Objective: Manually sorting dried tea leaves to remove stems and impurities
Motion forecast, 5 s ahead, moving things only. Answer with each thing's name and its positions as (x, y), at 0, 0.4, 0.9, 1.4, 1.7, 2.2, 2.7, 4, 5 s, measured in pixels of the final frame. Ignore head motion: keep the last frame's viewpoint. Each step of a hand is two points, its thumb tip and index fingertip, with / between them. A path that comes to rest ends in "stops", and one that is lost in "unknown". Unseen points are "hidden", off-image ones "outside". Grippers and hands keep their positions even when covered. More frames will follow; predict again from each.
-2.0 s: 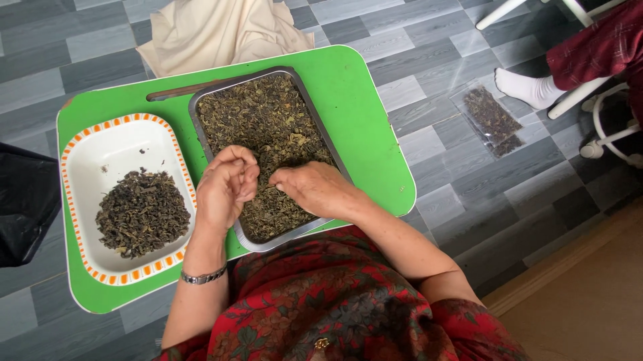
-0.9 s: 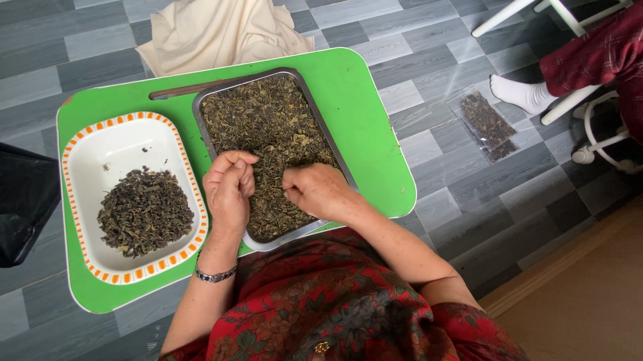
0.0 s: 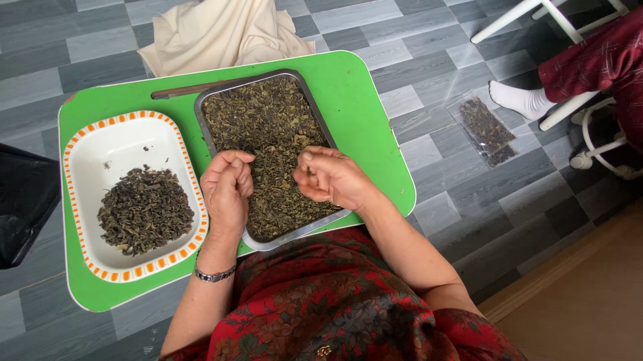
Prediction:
left hand: (239, 164)/(250, 158) (226, 163)/(235, 156) (202, 162)/(211, 153) (202, 160)/(210, 153) (203, 160)/(212, 152) stops
right hand: (302, 155)/(301, 169) (265, 188)/(259, 193) (262, 200)/(246, 194) (285, 184)/(280, 185) (280, 186)/(271, 186) (274, 189)/(263, 189) (292, 166)/(286, 175) (283, 177)/(278, 182) (283, 192)/(274, 196)

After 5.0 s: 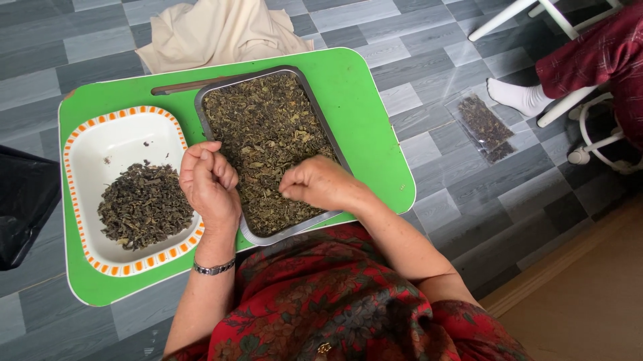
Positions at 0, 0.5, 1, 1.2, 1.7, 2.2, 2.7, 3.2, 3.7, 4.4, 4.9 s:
left hand: (207, 153)/(216, 145) (207, 154)/(216, 146) (209, 154)/(218, 146) (212, 155)/(221, 147) (280, 177)/(285, 169) (261, 197)/(261, 200) (258, 216)/(260, 210) (260, 212)/(260, 208) (263, 190)/(265, 183) (264, 189)/(267, 188) (275, 179)/(280, 177)
right hand: (285, 187)/(276, 192) (276, 182)/(264, 180) (281, 161)/(273, 167) (291, 151)/(281, 158) (323, 127)/(319, 155) (316, 156)/(303, 158) (291, 176)/(281, 180) (276, 189)/(265, 192) (296, 167)/(295, 169) (314, 157)/(310, 157) (315, 159)/(313, 155)

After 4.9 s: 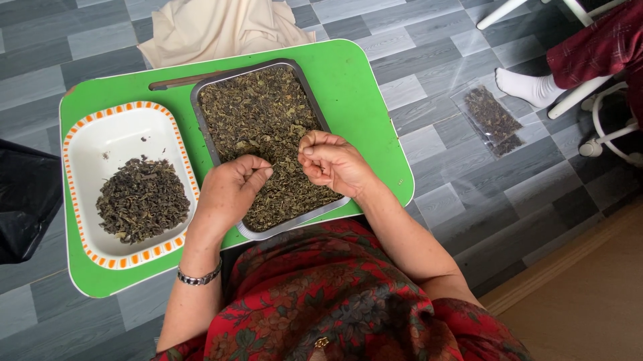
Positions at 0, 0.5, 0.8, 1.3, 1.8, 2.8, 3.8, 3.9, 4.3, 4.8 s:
left hand: (265, 172)/(270, 170) (275, 178)/(278, 179) (270, 163)/(275, 165) (218, 151)/(231, 158) (256, 167)/(259, 164) (254, 174)/(255, 176) (245, 159)/(252, 165) (233, 153)/(236, 160) (224, 163)/(219, 165) (229, 165)/(227, 156)
right hand: (305, 152)/(302, 148) (276, 161)/(274, 164) (291, 144)/(294, 152) (310, 143)/(307, 140) (328, 139)/(318, 135) (327, 140)/(316, 139) (299, 163)/(289, 164) (280, 189)/(270, 191) (258, 214)/(250, 206) (268, 172)/(267, 174)

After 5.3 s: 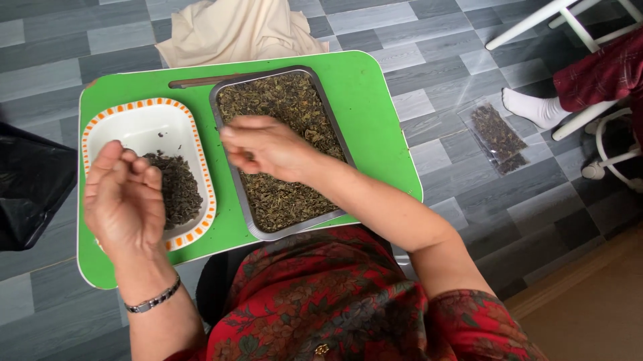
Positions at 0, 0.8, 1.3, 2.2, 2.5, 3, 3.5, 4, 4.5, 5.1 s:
metal tray of dried tea leaves: (283, 150) (283, 150) (283, 150) (286, 147) (289, 146) (287, 143) (286, 137) (286, 142) stops
left hand: (125, 164)/(118, 147) (122, 191)/(110, 173) (225, 263)/(233, 268) (207, 247)/(211, 250) (207, 254)/(213, 243) (205, 259)/(222, 259) (245, 219)/(245, 200) (286, 179)/(287, 169) (287, 184)/(287, 177) (284, 169)/(283, 163)
right hand: (222, 136)/(229, 144) (296, 115)/(288, 108) (397, 144)/(401, 136) (391, 138)/(400, 126) (393, 138)/(404, 126) (388, 139)/(403, 124) (347, 152)/(353, 158) (338, 167)/(347, 146) (341, 170)/(349, 150) (342, 164)/(349, 149)

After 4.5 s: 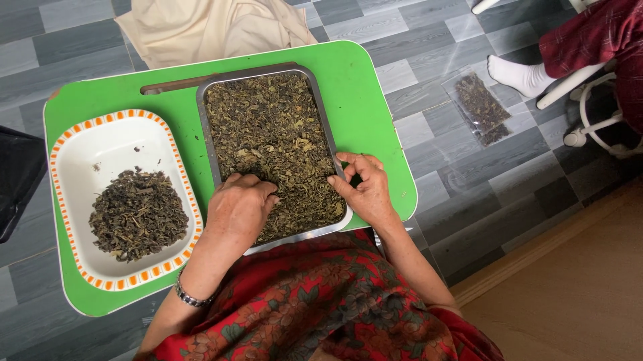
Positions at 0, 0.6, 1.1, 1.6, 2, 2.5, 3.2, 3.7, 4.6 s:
left hand: (274, 197)/(274, 190) (270, 182)/(268, 175) (271, 174)/(274, 172) (264, 172)/(268, 161) (269, 182)/(271, 176) (275, 193)/(274, 180) (261, 189)/(260, 186) (264, 192)/(258, 190) (253, 187)/(255, 185)
right hand: (330, 179)/(337, 158) (330, 174)/(338, 157) (315, 166)/(314, 151) (303, 167)/(298, 160) (296, 183)/(303, 176) (294, 192)/(299, 184) (291, 180)/(298, 179) (288, 176)/(288, 170) (304, 153)/(292, 155)

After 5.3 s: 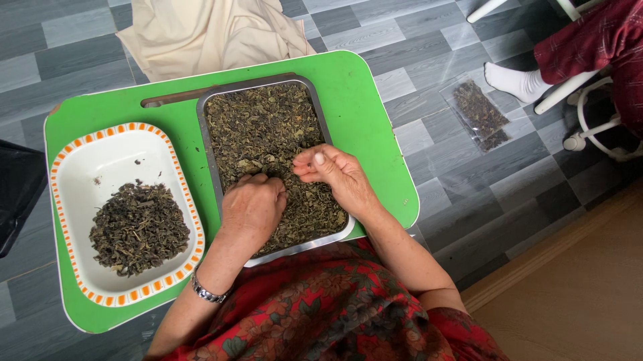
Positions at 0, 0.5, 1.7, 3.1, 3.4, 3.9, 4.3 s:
left hand: (281, 194)/(279, 192) (277, 205)/(285, 201) (259, 188)/(269, 184) (246, 183)/(254, 170) (272, 200)/(277, 195) (272, 206)/(273, 204) (261, 190)/(262, 191)
right hand: (317, 153)/(296, 158) (303, 195)/(299, 196) (306, 191)/(298, 186) (310, 175)/(302, 173) (305, 187)/(303, 184) (309, 183)/(307, 177) (294, 192)/(302, 180)

